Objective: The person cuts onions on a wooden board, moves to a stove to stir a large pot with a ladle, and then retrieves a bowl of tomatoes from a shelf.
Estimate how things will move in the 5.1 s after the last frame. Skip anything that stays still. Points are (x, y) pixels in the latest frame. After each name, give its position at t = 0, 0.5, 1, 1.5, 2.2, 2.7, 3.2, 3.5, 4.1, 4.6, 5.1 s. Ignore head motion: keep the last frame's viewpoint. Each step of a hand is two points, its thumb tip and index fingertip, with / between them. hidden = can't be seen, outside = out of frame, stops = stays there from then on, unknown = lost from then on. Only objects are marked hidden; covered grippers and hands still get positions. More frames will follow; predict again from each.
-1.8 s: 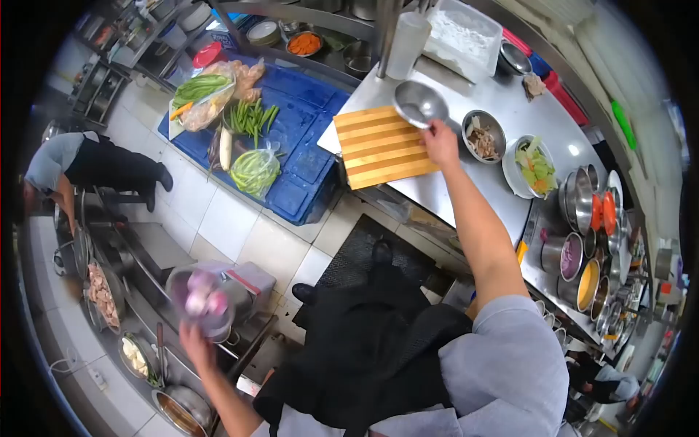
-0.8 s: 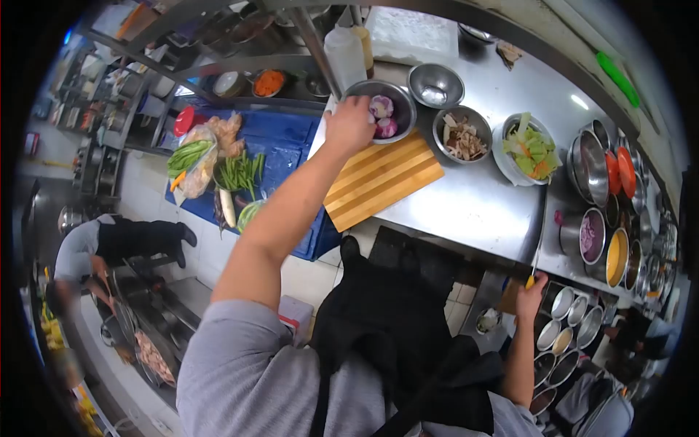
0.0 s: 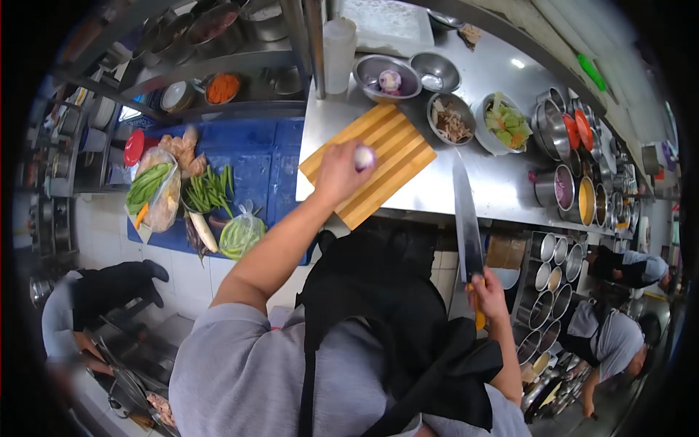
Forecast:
long knife with yellow handle: (470, 235) (392, 186) (373, 179) (399, 171) (389, 176) (388, 178) (385, 179) (386, 173) (388, 164) (384, 165) (381, 167)
peeled red onion: (363, 158) (356, 168) (357, 167) (375, 163) (371, 162) (370, 163) (368, 164) (375, 158) (378, 160) (373, 159) (372, 161)
left hand: (370, 168)/(362, 145) (361, 179)/(353, 163) (361, 181)/(352, 165) (371, 182)/(377, 175) (368, 180)/(373, 175) (368, 180)/(372, 174) (364, 181)/(368, 175) (367, 178)/(375, 168) (371, 171)/(376, 167) (363, 170)/(368, 167) (362, 172)/(366, 169)
right hand: (474, 277)/(472, 278) (438, 226)/(437, 217) (410, 217)/(410, 208) (438, 206)/(435, 197) (431, 215)/(427, 206) (433, 219)/(429, 209) (427, 218)/(427, 209) (414, 196)/(414, 188) (430, 197)/(422, 186) stops

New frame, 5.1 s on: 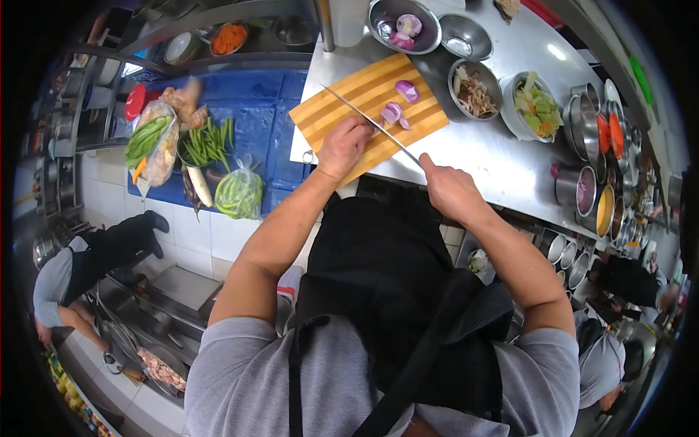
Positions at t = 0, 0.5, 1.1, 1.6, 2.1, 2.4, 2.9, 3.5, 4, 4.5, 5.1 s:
long knife with yellow handle: (386, 132) (378, 131) (396, 163) (394, 137) (377, 134) (371, 130) (364, 132) (344, 120) (342, 122) (341, 121) (389, 108)
peeled red onion: (378, 125) (382, 124) (403, 94) (357, 128) (365, 132) (363, 131) (364, 132) (362, 130) (361, 132) (361, 133) (379, 120)
left hand: (365, 136)/(370, 132) (365, 136)/(368, 132) (417, 94)/(426, 87) (361, 137)/(355, 121) (364, 144)/(363, 136) (363, 145)/(362, 138) (360, 146)/(360, 140) (359, 146)/(358, 141) (354, 145)/(355, 144) (355, 146)/(355, 144) (378, 124)/(380, 117)
right hand: (436, 179)/(428, 165) (423, 177)/(418, 163) (433, 191)/(425, 178) (432, 172)/(430, 162) (427, 175)/(422, 164) (426, 174)/(420, 161) (415, 172)/(407, 155) (395, 159)/(385, 142) (394, 161)/(386, 143) (395, 160)/(387, 144) (427, 156)/(423, 138)

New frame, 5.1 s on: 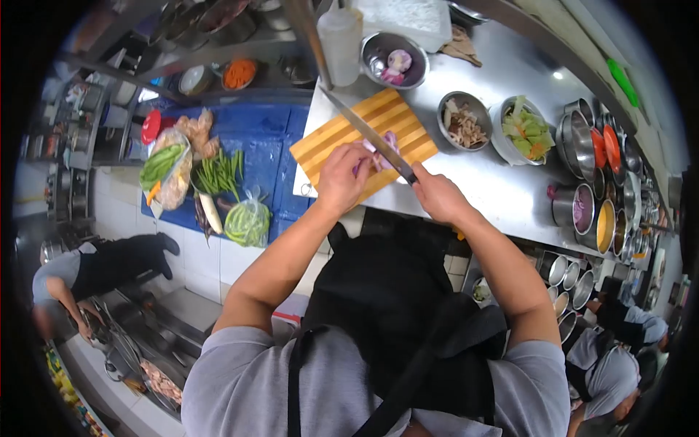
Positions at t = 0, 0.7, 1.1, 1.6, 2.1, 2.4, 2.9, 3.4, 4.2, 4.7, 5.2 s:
long knife with yellow handle: (380, 144) (386, 180) (390, 163) (366, 181) (365, 182) (374, 171) (375, 167) (367, 165) (358, 164) (354, 161) (367, 168)
peeled red onion: (371, 156) (379, 134) stops
pale peeled red onion: (400, 60) (402, 69) (349, 168) (346, 171) (345, 171) (353, 162) (357, 161) (356, 160) (353, 157) (353, 156) (362, 137)
left hand: (369, 160)/(370, 154) (403, 73)/(391, 50) (354, 180)/(343, 161) (351, 181)/(338, 169) (350, 180)/(338, 171) (354, 172)/(349, 155) (354, 173)/(355, 165) (354, 172)/(354, 165) (349, 171)/(349, 169) (348, 170)/(348, 167) (354, 127)/(357, 116)
right hand: (416, 188)/(413, 171) (429, 212)/(422, 200) (423, 202)/(426, 193) (415, 222)/(411, 211) (405, 216)/(401, 206) (402, 200)/(403, 191) (424, 204)/(416, 191) (410, 200)/(403, 187) (405, 202)/(397, 188) (401, 200)/(393, 183) (408, 201)/(401, 185)

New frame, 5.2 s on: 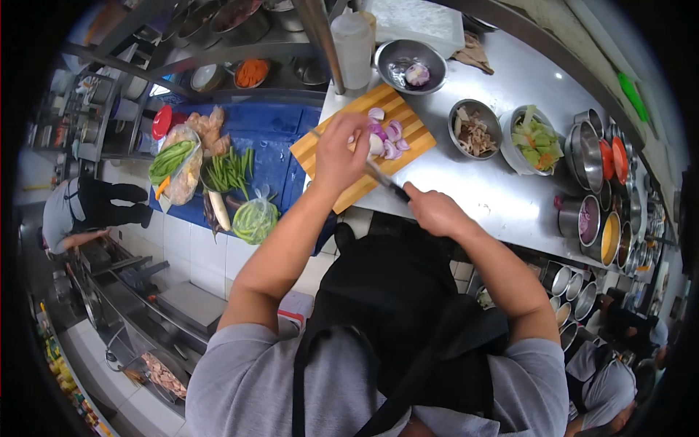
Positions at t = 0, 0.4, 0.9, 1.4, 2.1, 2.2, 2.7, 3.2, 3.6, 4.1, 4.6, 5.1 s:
long knife with yellow handle: (377, 174) (384, 196) (390, 181) (368, 173) (363, 188) (363, 189) (356, 178) (371, 176) (367, 177) (362, 179) (355, 176) (342, 168)
dark purple peeled onion: (416, 74) (422, 72) (362, 102) (337, 175) (339, 172) (338, 172) (341, 172) (337, 172) (342, 167) (341, 167) (342, 164) (336, 168)
left hand: (366, 134)/(368, 123) (422, 73)/(431, 61) (376, 111)/(365, 86) (343, 189)/(324, 168) (340, 187)/(328, 174) (340, 187)/(327, 174) (344, 187)/(328, 171) (338, 182)/(316, 170) (340, 179)/(343, 172) (337, 178)/(339, 169) (333, 180)/(334, 171) (331, 179)/(331, 171)
right hand: (416, 207)/(410, 191) (423, 225)/(414, 212) (436, 215)/(426, 200) (407, 208)/(409, 198) (410, 229)/(404, 219) (408, 227)/(403, 217) (393, 213)/(390, 200) (411, 204)/(404, 191) (419, 220)/(410, 204) (411, 219)/(404, 205) (396, 215)/(390, 201) (385, 207)/(377, 190)

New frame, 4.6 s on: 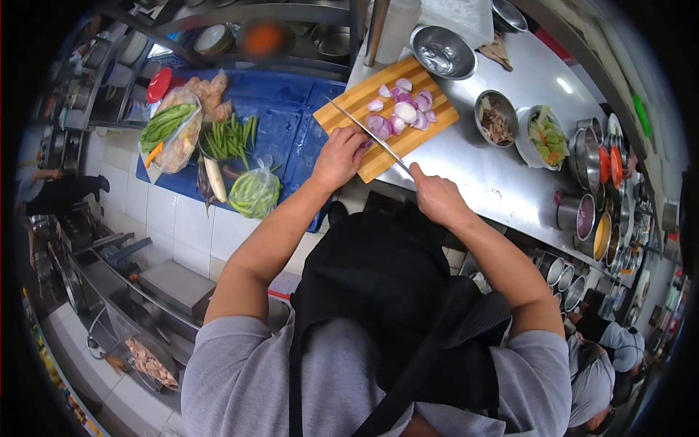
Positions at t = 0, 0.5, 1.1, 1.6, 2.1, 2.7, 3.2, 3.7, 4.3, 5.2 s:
long knife with yellow handle: (386, 147) (371, 138) (374, 143) (374, 137) (377, 140) (393, 135) (404, 138) (393, 136) (392, 135) (396, 152)
dark purple peeled onion: (370, 134) (364, 138) (371, 124) (366, 137) (366, 135) (376, 130) (384, 125) (381, 130) (378, 130) (388, 120)
left hand: (363, 149)/(366, 140) (360, 148)/(363, 139) (375, 137)/(372, 119) (413, 103)/(396, 78) (372, 112)/(367, 100) (375, 137)/(374, 127) (378, 133)/(383, 124) (373, 134)/(377, 129) (372, 133)/(373, 131) (397, 111)/(393, 98)
right hand: (425, 190)/(420, 176) (413, 182)/(406, 164) (409, 179)/(402, 162) (409, 180)/(404, 166) (413, 176)/(404, 161) (433, 175)/(430, 163) (423, 164)/(424, 152) (430, 173)/(423, 160) (435, 175)/(427, 160) (426, 185)/(424, 173)

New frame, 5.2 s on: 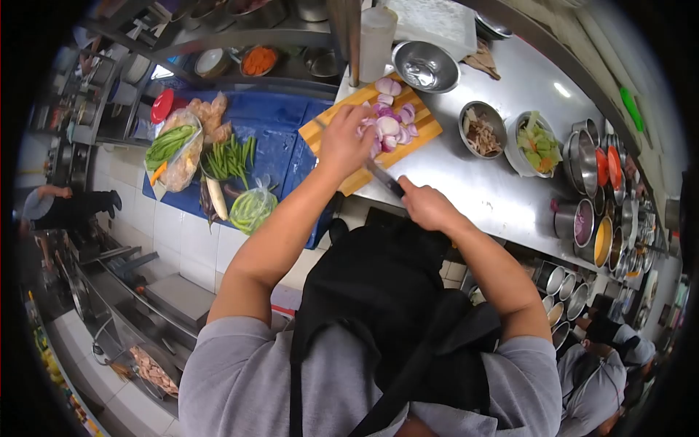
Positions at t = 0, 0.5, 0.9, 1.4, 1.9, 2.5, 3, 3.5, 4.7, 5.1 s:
long knife with yellow handle: (378, 170) (375, 176) (380, 170) (369, 162) (384, 161) (381, 156) (376, 153) (363, 147) (358, 149) (390, 120)
pale peeled red onion: (387, 127) (387, 127) (387, 127) (408, 119) (321, 139) (358, 157) (362, 149) (360, 151) (356, 155) (370, 142)
left hand: (374, 131)/(369, 118) (407, 127)/(395, 111) (392, 118)/(386, 101) (423, 137)/(419, 117) (336, 144)/(326, 129) (358, 167)/(359, 158) (358, 156)/(359, 150) (357, 158)/(356, 151) (352, 159)/(351, 154) (362, 150)/(362, 142)
right hand: (409, 201)/(406, 189) (407, 208)/(406, 195) (410, 196)/(407, 184) (406, 201)/(401, 185) (425, 185)/(414, 175) (427, 197)/(416, 179) (417, 190)/(406, 172) (405, 185)/(395, 166) (395, 184)/(389, 165) (424, 162)/(425, 148)

